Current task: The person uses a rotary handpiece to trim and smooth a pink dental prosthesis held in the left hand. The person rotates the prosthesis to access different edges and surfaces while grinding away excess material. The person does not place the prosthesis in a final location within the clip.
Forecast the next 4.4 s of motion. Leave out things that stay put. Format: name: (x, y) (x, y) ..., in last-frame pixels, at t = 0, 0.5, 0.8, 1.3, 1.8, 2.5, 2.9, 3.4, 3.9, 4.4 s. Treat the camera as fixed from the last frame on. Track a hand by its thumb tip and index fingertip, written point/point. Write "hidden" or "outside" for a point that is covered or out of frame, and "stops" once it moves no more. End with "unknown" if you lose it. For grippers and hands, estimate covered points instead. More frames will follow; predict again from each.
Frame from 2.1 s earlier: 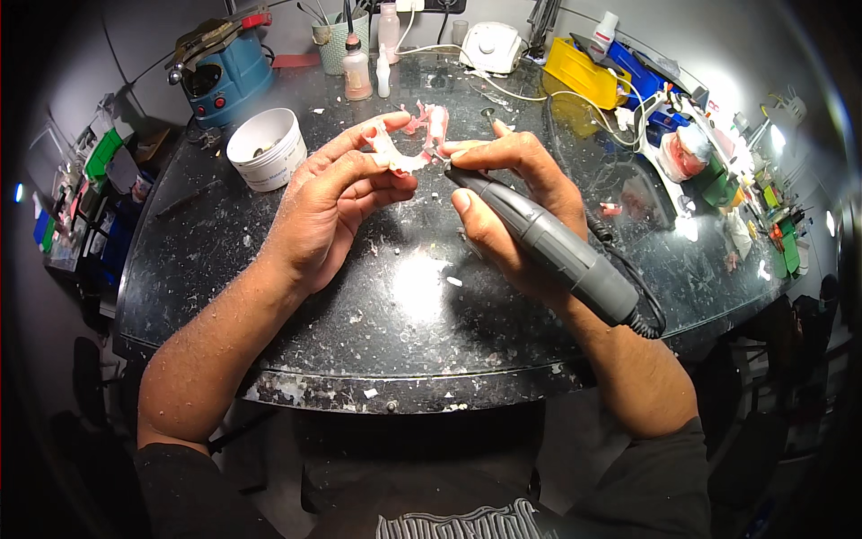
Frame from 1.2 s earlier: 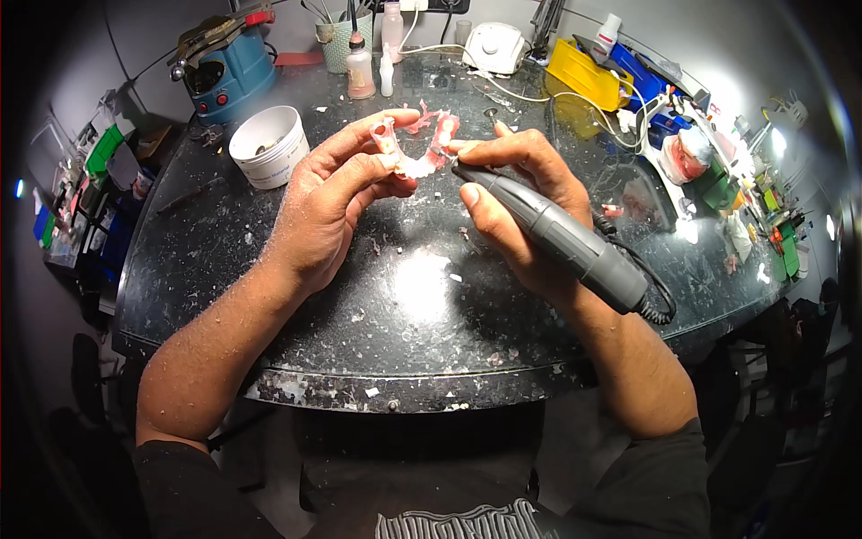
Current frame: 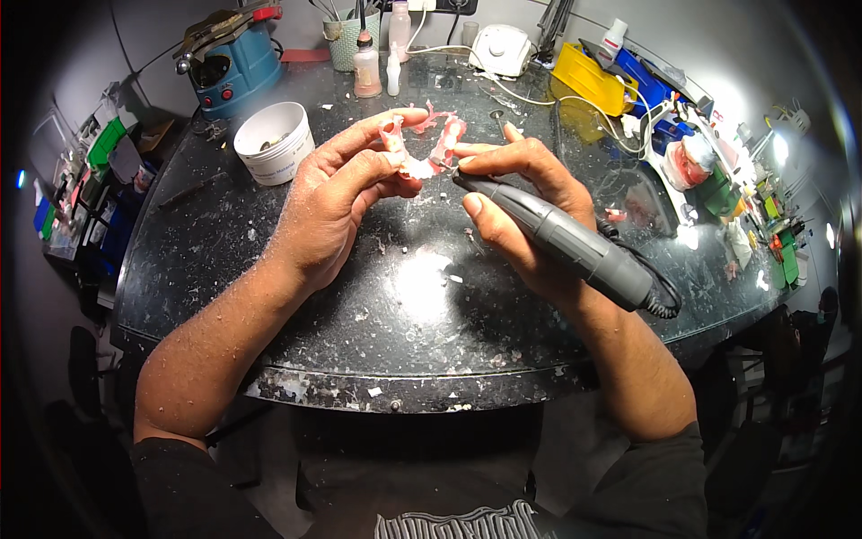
gray rotary handpiece: (560, 239) (560, 238) (561, 239) (560, 239) (553, 248) (544, 253) (546, 253) (540, 258) (535, 262) (533, 264)
right hand: (473, 201)/(474, 163) (474, 201)/(476, 163) (470, 201)/(475, 164) (474, 203)/(476, 166) (463, 211)/(469, 169) (461, 219)/(458, 182) (468, 212)/(464, 175) (464, 219)/(461, 177) stops

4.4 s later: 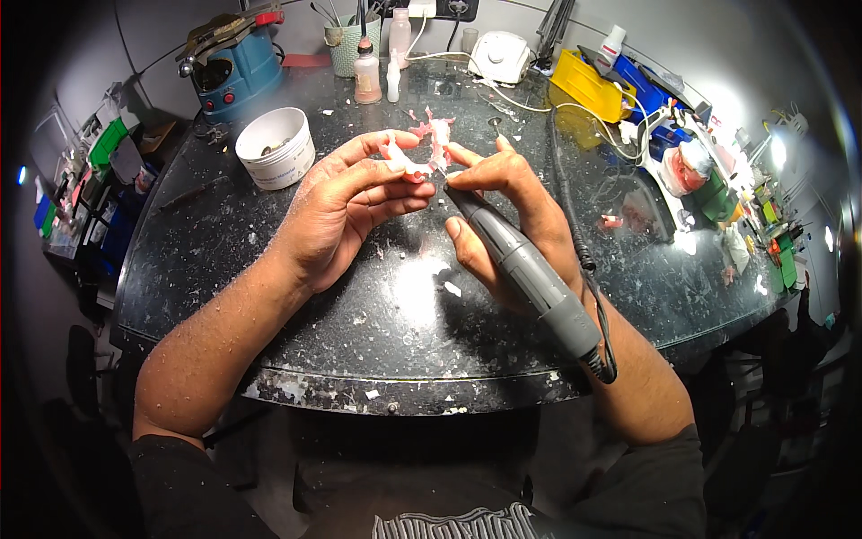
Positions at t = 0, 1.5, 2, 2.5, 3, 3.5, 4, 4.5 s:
pink dental prosthesis: (420, 162) (420, 163) (414, 162) (422, 164) (431, 164) (434, 156) (441, 150) (449, 151)
gray rotary handpiece: (528, 269) (542, 261) (538, 258) (540, 255) (542, 252) (539, 253) (585, 252) (578, 247)
left hand: (399, 160)/(412, 141) (395, 160)/(414, 137) (389, 158)/(412, 130) (402, 177)/(420, 131) (414, 183)/(429, 139) (414, 184)/(424, 134) (419, 186)/(422, 122) (421, 197)/(414, 100)
right hand: (457, 230)/(456, 184) (467, 222)/(470, 177) (462, 225)/(458, 187) (460, 220)/(458, 178) (464, 215)/(466, 173) (460, 220)/(461, 177) (485, 195)/(517, 144) (489, 180)/(507, 138)

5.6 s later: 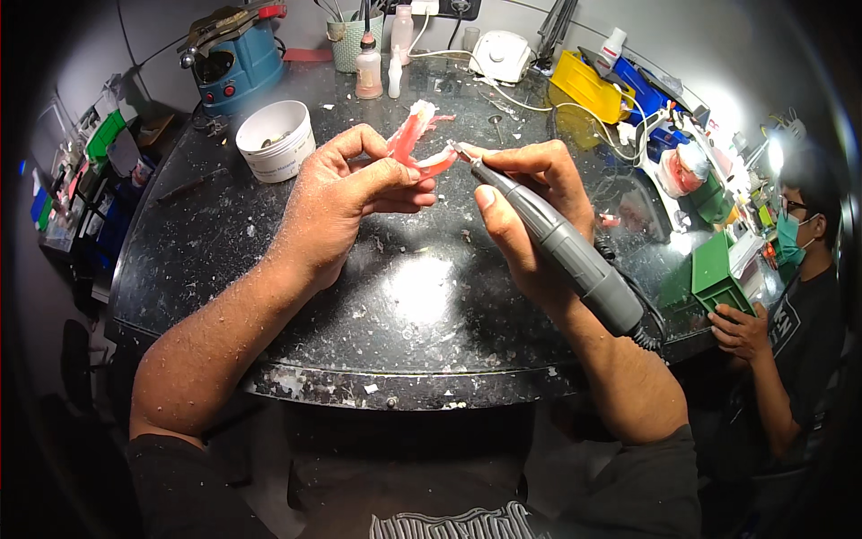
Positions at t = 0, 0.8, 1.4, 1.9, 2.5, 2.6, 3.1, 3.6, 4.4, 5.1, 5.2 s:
gray rotary handpiece: (560, 243) (555, 247) (552, 250) (552, 250) (542, 253) (542, 252) (539, 255) (539, 256) (538, 258) (533, 260) (553, 255)
right hand: (481, 196)/(491, 161) (468, 205)/(482, 173) (468, 203)/(483, 170) (465, 208)/(479, 168) (458, 218)/(465, 176) (463, 205)/(475, 167) (457, 219)/(462, 179) (457, 217)/(461, 179) (447, 228)/(451, 183) (452, 224)/(455, 181) (464, 214)/(475, 168)

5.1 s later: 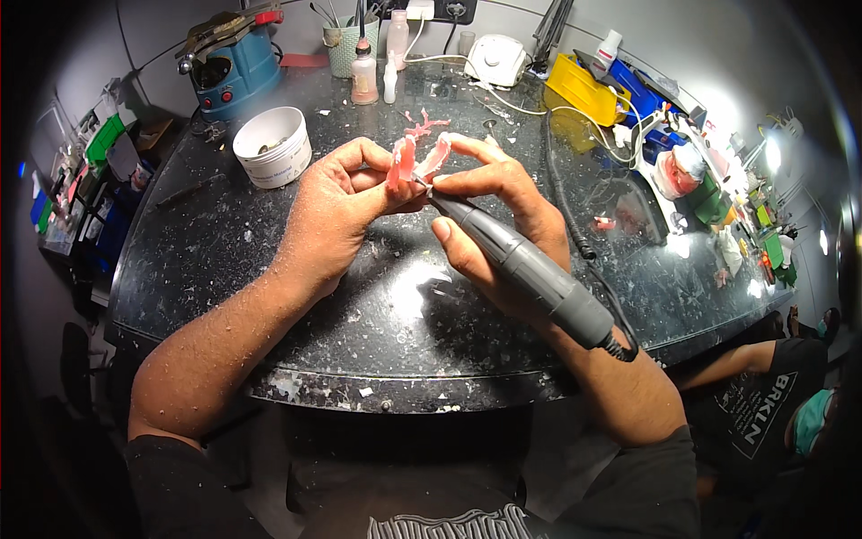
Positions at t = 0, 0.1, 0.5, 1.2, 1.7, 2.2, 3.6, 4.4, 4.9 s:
gray rotary handpiece: (527, 264) (546, 259) (565, 234) (579, 211) (578, 210) (575, 211) (574, 214) stops
left hand: (409, 173)/(401, 174) (410, 172)/(402, 172) (405, 163)/(420, 167) (388, 148)/(402, 163) (385, 149)/(393, 167) (383, 150)/(388, 167) (394, 155)/(398, 168) (388, 155)/(395, 172) (384, 153)/(394, 173)
right hand: (446, 228)/(449, 186) (458, 218)/(468, 172) (482, 188)/(499, 154) (492, 170)/(495, 159) (490, 171)/(490, 157) (490, 171)/(490, 158) (485, 172)/(490, 165) (483, 174)/(488, 164) (482, 178)/(483, 163)

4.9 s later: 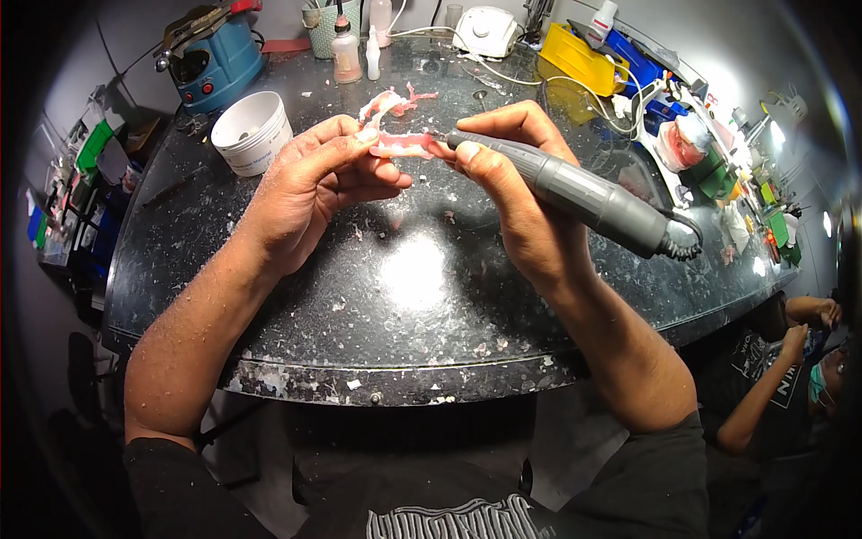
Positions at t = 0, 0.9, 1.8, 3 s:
gray rotary handpiece: (564, 185) (562, 186) (552, 200) (551, 206)
left hand: (359, 129)/(372, 150) (368, 134)/(371, 152) (384, 142)/(378, 163) (381, 138)/(393, 150)
right hand: (466, 148)/(467, 132) (459, 152)/(460, 135) (447, 161)/(455, 137) (450, 159)/(465, 131)

